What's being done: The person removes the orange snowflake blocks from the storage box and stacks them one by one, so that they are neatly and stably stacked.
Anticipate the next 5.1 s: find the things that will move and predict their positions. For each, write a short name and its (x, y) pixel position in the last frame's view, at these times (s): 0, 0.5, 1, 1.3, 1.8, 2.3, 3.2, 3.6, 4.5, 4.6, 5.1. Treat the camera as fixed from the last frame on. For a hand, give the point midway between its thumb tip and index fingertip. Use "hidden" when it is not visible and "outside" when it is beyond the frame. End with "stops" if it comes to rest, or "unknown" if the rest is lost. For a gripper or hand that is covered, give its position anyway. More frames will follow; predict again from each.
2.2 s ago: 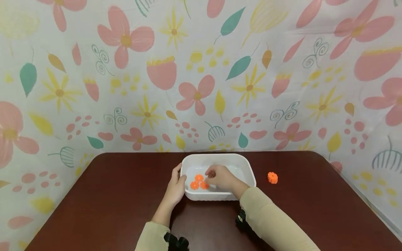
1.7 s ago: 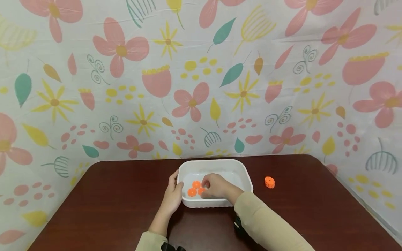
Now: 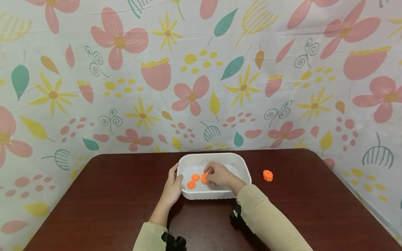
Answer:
orange snowflake block: (205, 178) (204, 174) (205, 171) (208, 171) (214, 168) (222, 165) (241, 161) (246, 162) (256, 162) (258, 162) (264, 163)
right hand: (212, 176) (211, 172) (212, 169) (215, 168) (221, 166) (229, 163) (248, 159) (253, 160) (264, 160) (266, 160) (272, 160)

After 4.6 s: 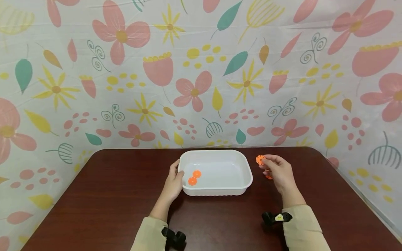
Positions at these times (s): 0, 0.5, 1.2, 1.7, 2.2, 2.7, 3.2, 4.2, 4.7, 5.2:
orange snowflake block: (260, 160) (266, 161) (271, 163) (272, 166) (270, 169) stops
right hand: (269, 157) (275, 158) (280, 161) (283, 163) (282, 166) (282, 167) (282, 168) (283, 163) (279, 160) (269, 159)

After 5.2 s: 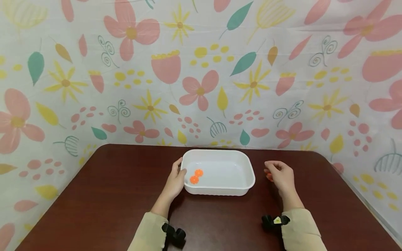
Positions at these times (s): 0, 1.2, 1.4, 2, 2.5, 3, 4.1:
right hand: (273, 161) (258, 156) (252, 153) (231, 155) (217, 159) (207, 164) (201, 180)

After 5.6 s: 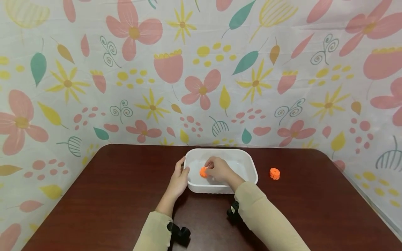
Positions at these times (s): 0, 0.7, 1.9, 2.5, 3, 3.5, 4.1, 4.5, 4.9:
orange snowflake block: (203, 172) (213, 164) (231, 161) (242, 160) (248, 160) (257, 160) (268, 159) (275, 161) (276, 165)
right hand: (212, 170) (220, 162) (239, 159) (250, 158) (256, 157) (267, 157) (278, 157) (284, 160) (286, 162)

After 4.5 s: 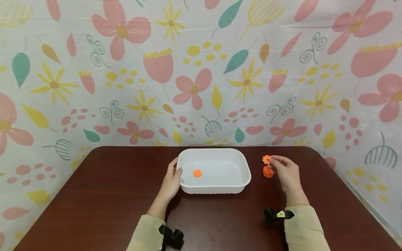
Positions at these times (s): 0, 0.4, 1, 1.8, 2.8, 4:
orange snowflake block: (267, 160) (269, 163) (269, 167) stops
right hand: (276, 158) (279, 160) (279, 164) (279, 165) (281, 164) (233, 156)

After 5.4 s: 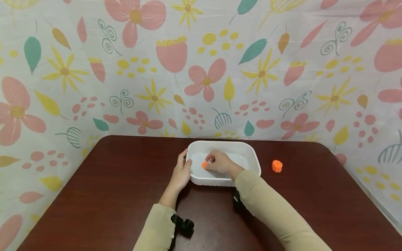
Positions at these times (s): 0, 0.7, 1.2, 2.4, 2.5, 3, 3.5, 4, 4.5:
orange snowflake block: (205, 165) (209, 165) (214, 157) (230, 148) (232, 148) (247, 149) (262, 150) (273, 154) (278, 158)
right hand: (212, 164) (217, 163) (220, 155) (236, 146) (238, 146) (254, 146) (270, 148) (283, 151) (289, 155)

